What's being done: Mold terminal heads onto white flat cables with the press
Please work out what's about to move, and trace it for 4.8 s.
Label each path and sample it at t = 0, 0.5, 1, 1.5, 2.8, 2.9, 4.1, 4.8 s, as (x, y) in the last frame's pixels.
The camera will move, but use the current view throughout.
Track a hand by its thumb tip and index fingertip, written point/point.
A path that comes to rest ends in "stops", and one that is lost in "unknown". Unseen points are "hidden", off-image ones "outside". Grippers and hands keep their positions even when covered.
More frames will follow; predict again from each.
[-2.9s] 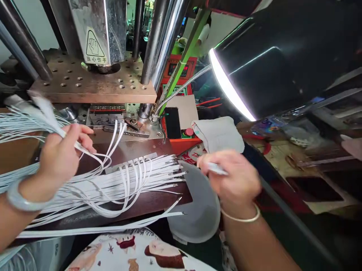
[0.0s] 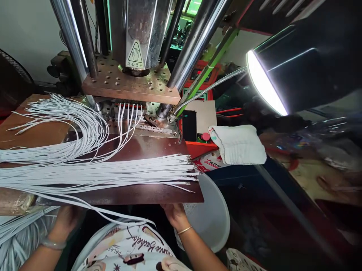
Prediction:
slotted metal jig bar: (154, 129) (154, 129) (154, 129) (154, 129) (161, 133) (160, 132) (178, 132) (169, 133)
small bunch of white flat cables: hidden hidden hidden hidden hidden (148, 154) (166, 141) (155, 149)
pair of loose white flat cables: (110, 214) (110, 214) (101, 210) (118, 192) hidden hidden hidden hidden
left hand: (83, 192)/(82, 188) (82, 190)/(81, 184) (103, 242)/(114, 214) (80, 222)/(78, 226) (138, 150)/(132, 150) (141, 153)/(134, 151) (170, 153)/(154, 147) (162, 142)/(155, 142)
right hand: (173, 197)/(170, 194) (172, 195)/(170, 195) (135, 227)/(137, 228) (161, 173)/(162, 155) (186, 141)/(175, 136) (178, 132)/(172, 131) (164, 182)/(160, 177) (185, 138)/(178, 139)

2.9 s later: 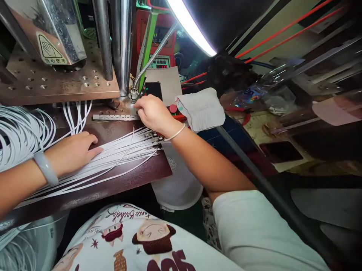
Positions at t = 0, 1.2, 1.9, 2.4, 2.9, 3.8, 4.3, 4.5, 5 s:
slotted metal jig bar: (117, 117) (127, 114) (125, 116) (106, 121) (97, 146) (103, 143) (104, 141) (105, 142) (103, 144)
small bunch of white flat cables: (110, 145) (115, 127) (110, 139) (68, 123) (66, 128) (99, 164) (106, 168) (107, 169) (103, 168)
left hand: (98, 146)/(94, 145) (120, 140)/(104, 137) (113, 129)/(111, 130) (100, 106)/(104, 108) (97, 114)/(99, 117) (99, 137)/(106, 140) (90, 142)/(99, 141) (97, 143)/(108, 138) (87, 133)/(92, 138)
right hand: (136, 113)/(132, 112) (125, 171)/(122, 167) (143, 118)/(140, 120) (120, 120)/(114, 113) (105, 133)/(103, 127) (114, 141)/(111, 144) (121, 134)/(118, 133) (119, 136)/(117, 137) (119, 140)/(116, 146)

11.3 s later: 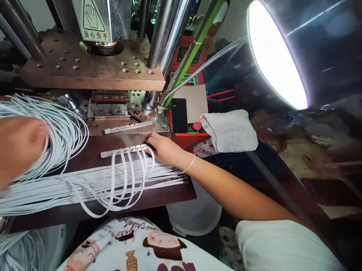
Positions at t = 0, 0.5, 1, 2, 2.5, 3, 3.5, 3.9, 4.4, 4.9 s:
slotted metal jig bar: (126, 151) (113, 101) (108, 105) (109, 102) hidden hidden hidden hidden hidden hidden
slotted metal jig bar: (129, 127) (129, 127) (129, 127) (129, 127) (129, 127) (129, 127) (129, 127) (135, 128) (163, 139) (163, 139)
small bunch of white flat cables: (127, 181) (115, 137) (109, 137) (119, 126) stops
small bunch of white flat cables: hidden hidden hidden hidden hidden hidden hidden hidden (138, 158) (151, 153)
right hand: (148, 149)/(148, 148) (135, 107)/(132, 108) (128, 109)/(119, 103) (155, 231)/(154, 231) (160, 191)/(156, 192) (164, 193)/(157, 190) (156, 171)/(154, 176) (154, 130)/(151, 128) (194, 156)/(193, 146) (203, 155)/(194, 154)

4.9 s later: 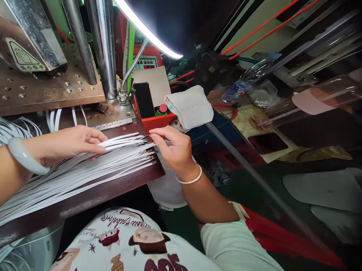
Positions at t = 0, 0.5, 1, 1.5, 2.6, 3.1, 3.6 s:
slotted metal jig bar: (112, 124) (112, 124) (112, 124) (104, 136) (91, 157) (98, 151) (94, 153)
small bunch of white flat cables: (109, 143) (112, 140) (116, 141) (74, 162) (49, 139) (94, 158) (96, 179)
left hand: (112, 153)/(105, 152) (116, 152)/(101, 153) (121, 149)/(107, 152) (94, 142)/(103, 144) (95, 123)/(96, 127) (91, 142)/(99, 145) (89, 148)/(98, 150)
right hand: (154, 134)/(149, 135) (163, 120)/(157, 119) (132, 135)/(127, 128) unknown

